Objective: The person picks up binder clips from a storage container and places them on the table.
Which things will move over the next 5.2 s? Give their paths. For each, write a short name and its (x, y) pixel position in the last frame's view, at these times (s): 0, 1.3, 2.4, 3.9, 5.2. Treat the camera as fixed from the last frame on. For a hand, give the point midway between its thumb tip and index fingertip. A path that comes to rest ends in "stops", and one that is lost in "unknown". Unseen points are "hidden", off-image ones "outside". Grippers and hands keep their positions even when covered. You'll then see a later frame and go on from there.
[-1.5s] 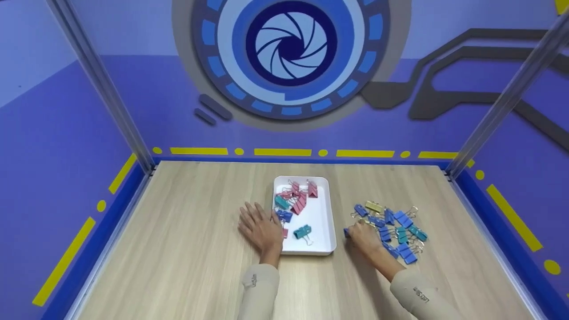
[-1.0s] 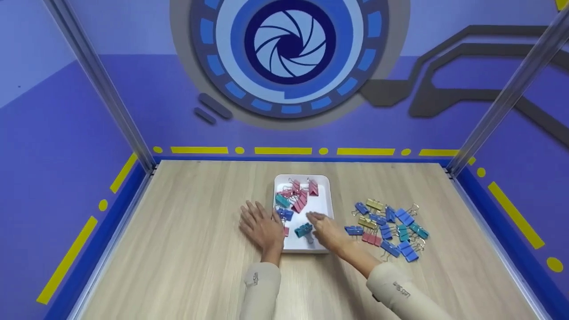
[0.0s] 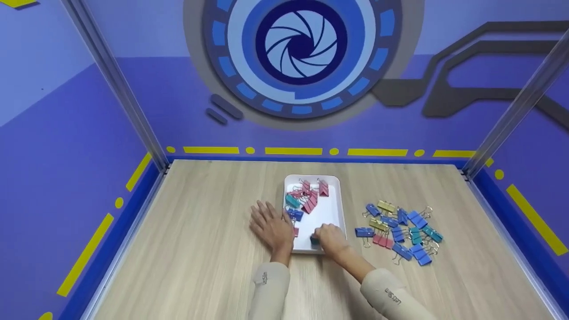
teal binder clip: (315, 238) (375, 253) (375, 237) hidden (381, 235)
large pink binder clip: (309, 204) (309, 204) (309, 204) hidden (322, 235)
right hand: (321, 240) (383, 252) (381, 241) (319, 219) (325, 235)

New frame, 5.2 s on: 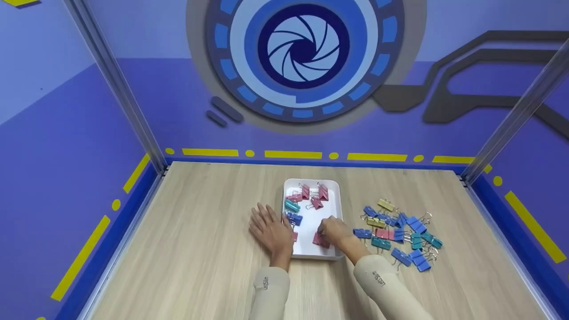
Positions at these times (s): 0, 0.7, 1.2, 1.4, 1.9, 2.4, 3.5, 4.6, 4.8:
large pink binder clip: (321, 240) (316, 247) (323, 238) (335, 228) (377, 254) (378, 261) (392, 255) stops
right hand: (325, 239) (322, 250) (323, 237) (335, 230) (376, 254) (375, 263) (386, 246) (317, 213) (317, 217)

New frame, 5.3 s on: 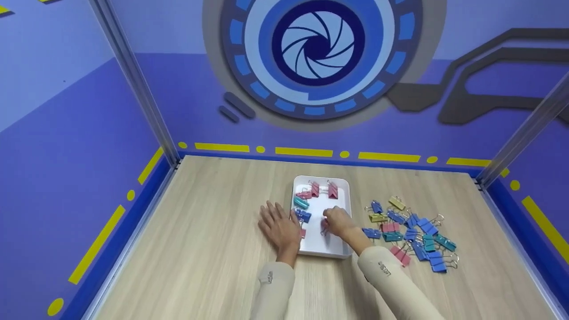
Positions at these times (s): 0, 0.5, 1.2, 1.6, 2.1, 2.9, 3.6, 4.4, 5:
pink binder clip: (325, 225) (328, 229) (335, 208) (367, 186) (363, 208) hidden hidden hidden (366, 222)
pink binder clip: (333, 190) (333, 190) (333, 190) (333, 190) (333, 190) (333, 190) hidden hidden (332, 219)
pink binder clip: (315, 189) (315, 189) (315, 189) (315, 189) (315, 189) (315, 189) (315, 189) (321, 199) (319, 212)
right hand: (328, 225) (329, 232) (336, 212) (369, 189) (367, 216) (367, 223) (331, 191) (336, 197) (335, 217)

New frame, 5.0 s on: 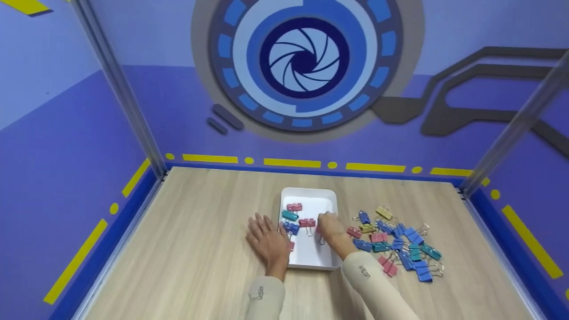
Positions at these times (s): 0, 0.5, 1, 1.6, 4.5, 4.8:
pink binder clip: (320, 230) (320, 245) (349, 207) (443, 232) (444, 271) (444, 271)
pink binder clip: (307, 222) (307, 222) (307, 222) (307, 222) (311, 248) (311, 251)
right hand: (323, 228) (320, 245) (347, 212) (445, 238) (316, 248) (317, 252)

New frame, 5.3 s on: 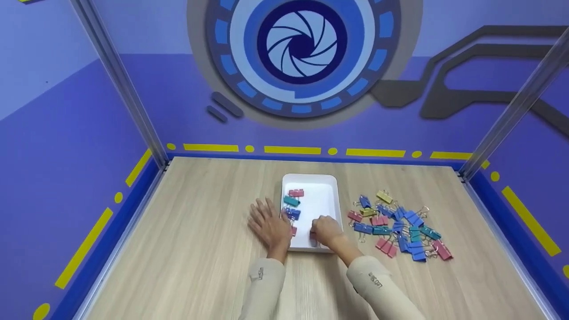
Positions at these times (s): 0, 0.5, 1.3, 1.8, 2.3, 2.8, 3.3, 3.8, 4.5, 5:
pink binder clip: (313, 236) (317, 222) (363, 243) (371, 241) (374, 237) (378, 233) stops
pink binder clip: (296, 193) (296, 193) (296, 193) (296, 193) (296, 193) (296, 193) (302, 199) (313, 211) (321, 228) (327, 206)
teal binder clip: (292, 201) (292, 201) (292, 201) (292, 201) (292, 201) (292, 201) (298, 206) (308, 217) (311, 229) (310, 228)
blue binder clip: (293, 213) (293, 213) (293, 213) (293, 213) (293, 213) (293, 213) (294, 216) (306, 228) (303, 236) (303, 236)
right hand: (317, 236) (319, 223) (364, 245) (369, 246) (366, 228) (310, 195) (306, 204) (318, 215) (321, 231) (327, 212)

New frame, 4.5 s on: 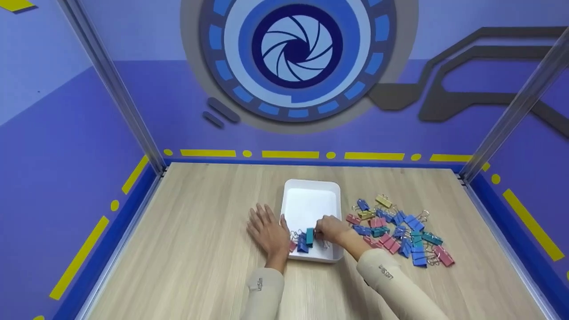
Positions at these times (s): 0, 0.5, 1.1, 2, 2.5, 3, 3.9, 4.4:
pink binder clip: (318, 235) (324, 214) (353, 239) (352, 243) (359, 243) stops
teal binder clip: (309, 236) (308, 234) (308, 234) (308, 234) (308, 234) (308, 234) (320, 226) (345, 250)
right hand: (319, 237) (325, 218) (351, 241) (356, 248) (319, 227) (316, 235) (324, 229) (350, 250)

